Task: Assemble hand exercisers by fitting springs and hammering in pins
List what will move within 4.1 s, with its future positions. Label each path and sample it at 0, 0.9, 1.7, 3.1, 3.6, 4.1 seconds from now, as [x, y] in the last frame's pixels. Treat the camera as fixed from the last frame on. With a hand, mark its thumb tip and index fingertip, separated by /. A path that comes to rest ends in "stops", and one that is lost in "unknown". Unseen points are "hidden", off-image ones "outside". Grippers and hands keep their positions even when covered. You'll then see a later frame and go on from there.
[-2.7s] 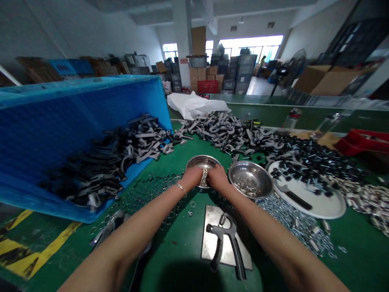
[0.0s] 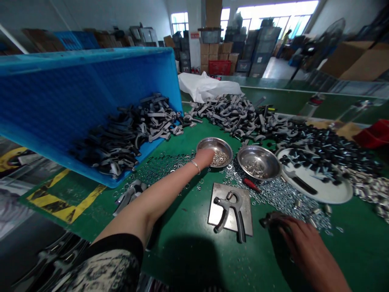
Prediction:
grey and black hand exerciser: [230, 211] [231, 207] [231, 209] [222, 212] hidden hidden
wooden-handled claw hammer: [291, 241] [271, 231] [275, 236] hidden hidden hidden
bunch of assembled hand exercisers: [129, 197] [129, 197] [129, 197] [129, 197] [129, 197] [122, 214]
right hand: [278, 233]/[273, 224] [262, 222]/[261, 234] [270, 229]/[266, 239] unknown

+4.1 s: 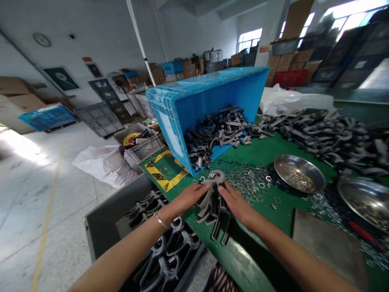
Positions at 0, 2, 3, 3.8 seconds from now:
bunch of assembled hand exercisers: [214, 201] [249, 218] [271, 234] [275, 253]
left hand: [212, 184]/[210, 198] [258, 246]/[246, 217] [285, 273]/[273, 229] [283, 291]/[278, 239]
right hand: [218, 188]/[215, 184] [293, 215]/[264, 205] unknown

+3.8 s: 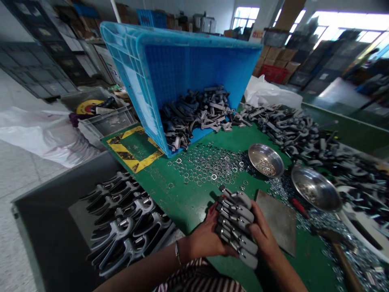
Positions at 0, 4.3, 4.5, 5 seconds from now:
wooden-handled claw hammer: [345, 264] outside outside outside
grey and black slotted exerciser handle: hidden [194, 130] [204, 123] [248, 187]
left hand: [239, 254]/[242, 215] [197, 134]/[194, 128] [207, 122]/[206, 117] [245, 189]/[246, 188]
right hand: [252, 223]/[241, 198] outside outside outside

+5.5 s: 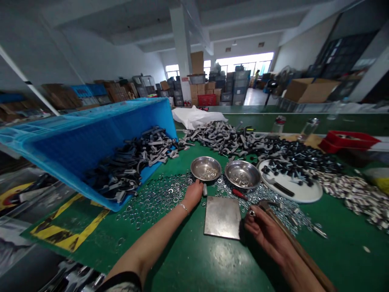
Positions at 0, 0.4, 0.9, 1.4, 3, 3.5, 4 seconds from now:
grey and black slotted exerciser handle: [204, 191] [199, 199] [210, 221] [212, 222] [184, 222] [199, 215] [214, 208]
small steel spring: [252, 213] [238, 212] [225, 218] [227, 219] [199, 199] [203, 202] [223, 217]
left hand: [201, 188]/[203, 188] [206, 200]/[206, 198] [222, 217]/[222, 218] [225, 217]/[223, 218] [186, 214]/[191, 218] unknown
right hand: [253, 208]/[253, 212] [240, 209]/[240, 212] [229, 215]/[231, 223] [230, 216]/[233, 222] [197, 203]/[197, 201] [204, 196]/[204, 200] [224, 223]/[224, 218]

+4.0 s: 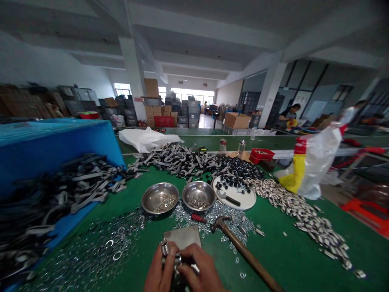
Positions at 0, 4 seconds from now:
grey and black slotted exerciser handle: [167, 251] [177, 270]
small steel spring: [177, 259] [187, 271]
left hand: [171, 256]/[172, 249] [185, 261]/[187, 263]
right hand: [178, 267]/[179, 260] [184, 277]/[184, 286]

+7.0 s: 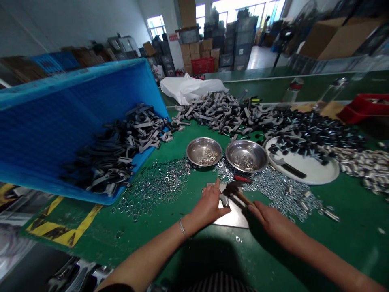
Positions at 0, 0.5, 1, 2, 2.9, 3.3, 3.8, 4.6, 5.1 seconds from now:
wooden-handled claw hammer: [257, 213] [268, 216] [268, 216] [268, 216] [268, 216] [268, 216] [268, 216] hidden hidden
grey and black slotted exerciser handle: [222, 200] [218, 199] [221, 199] [217, 225] [222, 246] [223, 201] [223, 201] [223, 201] [227, 205]
small steel spring: [231, 197] [231, 201] [236, 197] [235, 208] [235, 203] stops
grey and black hooked exerciser handle: hidden hidden hidden [236, 239] [236, 239] [221, 214] stops
left hand: [230, 211]/[220, 179] [224, 145]/[224, 143] unknown
right hand: [251, 207]/[254, 217] [235, 203]/[231, 196] [236, 197]/[235, 195] [233, 217]/[233, 219] [231, 251]/[225, 240] [255, 167]/[254, 169] [246, 159]/[245, 159] [241, 191]/[243, 194] [242, 197]/[242, 195]

